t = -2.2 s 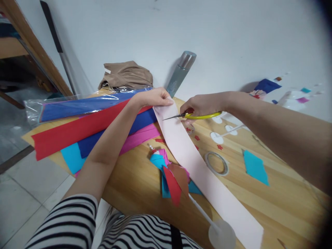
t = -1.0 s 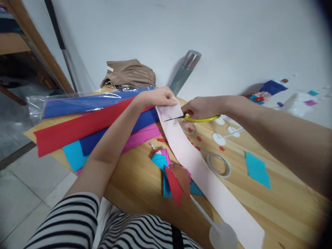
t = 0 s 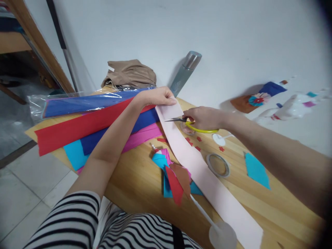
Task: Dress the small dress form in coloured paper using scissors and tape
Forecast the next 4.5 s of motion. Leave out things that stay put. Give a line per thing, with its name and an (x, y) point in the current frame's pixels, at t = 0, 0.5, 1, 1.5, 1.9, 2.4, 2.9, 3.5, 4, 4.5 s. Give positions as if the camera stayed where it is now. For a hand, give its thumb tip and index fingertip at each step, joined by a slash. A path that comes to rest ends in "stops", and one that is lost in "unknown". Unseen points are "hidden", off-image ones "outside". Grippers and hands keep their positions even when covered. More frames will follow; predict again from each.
scissors with yellow and red handles: (189, 122) (172, 130) (169, 129) (169, 127) (169, 128) (169, 129) (172, 130) (171, 127) (166, 122) (167, 121)
right hand: (181, 131)/(183, 126) (167, 131)/(174, 127) (166, 130)/(173, 127) (167, 127)/(173, 127) (164, 127)/(172, 126) (163, 129)/(172, 128) (169, 129)/(175, 131) (164, 126)/(172, 126) (159, 119)/(169, 121) (160, 118)/(169, 119)

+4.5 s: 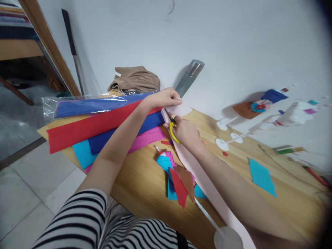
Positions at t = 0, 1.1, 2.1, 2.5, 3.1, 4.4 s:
scissors with yellow and red handles: (172, 124) (267, 200) (318, 210) stops
long pale pink paper strip: (201, 178) (208, 179) stops
small pale pink paper piece: hidden (203, 124) (221, 134) (225, 137) (226, 141) (232, 151)
left hand: (180, 103)/(173, 107) (207, 117)/(206, 123) (235, 135)/(209, 115) (237, 139)/(219, 114) (222, 139)/(220, 141) (227, 158)/(223, 150)
right hand: (164, 121)/(173, 123) (267, 204)/(263, 197) (229, 140)/(229, 133) (234, 139)/(234, 137) (238, 138)/(237, 140) (239, 143)/(238, 144)

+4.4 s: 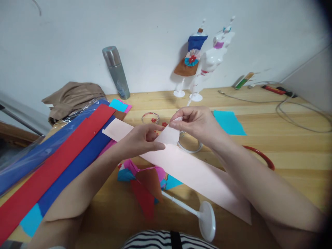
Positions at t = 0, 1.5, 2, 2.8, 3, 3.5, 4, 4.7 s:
small pale pink paper piece: (169, 135) (167, 131) (167, 135) (164, 143) (164, 144) (167, 138) (171, 140) (137, 184)
left hand: (167, 146)/(167, 135) (159, 123)/(162, 123) (167, 135)/(160, 135) (168, 139)/(162, 141) (166, 141)/(162, 141) (159, 134)/(150, 142) unknown
right hand: (167, 125)/(171, 125) (165, 122)/(174, 122) (163, 127)/(167, 126) (161, 133)/(166, 137) (161, 133)/(167, 136) (169, 124)/(173, 128) (157, 151)/(156, 136) (130, 188)/(146, 178)

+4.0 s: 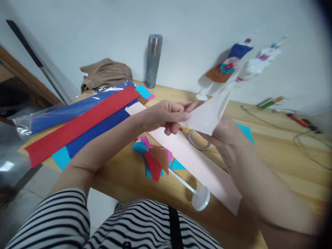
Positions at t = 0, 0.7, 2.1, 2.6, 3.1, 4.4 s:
scissors with yellow and red handles: (258, 163) (258, 163) (258, 163) (242, 159) (244, 159) hidden
small pale pink paper piece: (206, 116) (165, 143) (172, 151) (180, 131) (182, 129) (162, 153)
right hand: (194, 120)/(188, 114) (163, 142)/(173, 142) (175, 146)/(178, 146) (245, 162)/(240, 158) (245, 161)/(242, 160) (168, 157)/(173, 155)

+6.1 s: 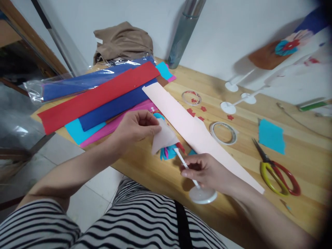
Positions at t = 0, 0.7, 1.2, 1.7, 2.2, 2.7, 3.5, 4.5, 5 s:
small pale pink paper piece: (163, 138) (152, 129) (142, 124) (144, 126) (152, 143) (136, 133) (149, 161) (161, 154) (160, 158)
small dress form in turquoise, magenta, red and brown paper: (172, 147) (179, 136) (175, 132) (165, 137) (163, 136) stops
left hand: (166, 130)/(158, 126) (151, 121)/(151, 107) (141, 116)/(140, 101) (146, 119)/(145, 107) (153, 136)/(152, 123) (136, 129)/(140, 120) (146, 136)/(159, 135) (161, 148)/(165, 135) (161, 153)/(166, 135)
right hand: (178, 177)/(188, 177) (185, 166)/(189, 172) (178, 162)/(180, 169) (174, 164)/(182, 170) (171, 162)/(184, 169) (173, 161)/(188, 170) (156, 161)/(165, 173) (165, 153)/(183, 171) (166, 158)/(178, 175)

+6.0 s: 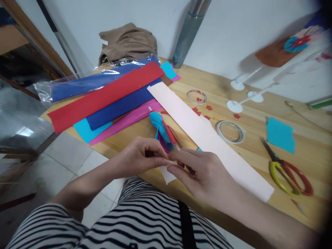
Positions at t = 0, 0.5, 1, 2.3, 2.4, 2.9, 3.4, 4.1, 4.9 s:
small pale pink paper piece: (168, 172) (157, 164) (147, 143) (177, 150) (177, 152) (175, 153) (175, 153) (254, 145) hidden
small dress form in turquoise, magenta, red and brown paper: (167, 136) (167, 136) (167, 136) (167, 136) (167, 136) (175, 129) (182, 114) (186, 100) (204, 92)
left hand: (173, 164)/(166, 167) (158, 157)/(153, 160) (154, 131)/(146, 133) (148, 109)/(154, 108) (147, 114)/(150, 116) (152, 127)/(147, 132) (174, 90)/(177, 106) (225, 71)/(200, 82) (261, 72)/(225, 76)
right hand: (171, 162)/(175, 172) (178, 162)/(170, 171) (171, 156)/(155, 157) (198, 165)/(200, 165) (189, 166)/(195, 170) (188, 161)/(193, 173) (182, 154)/(183, 156) (257, 128)/(245, 135) outside/(328, 93)

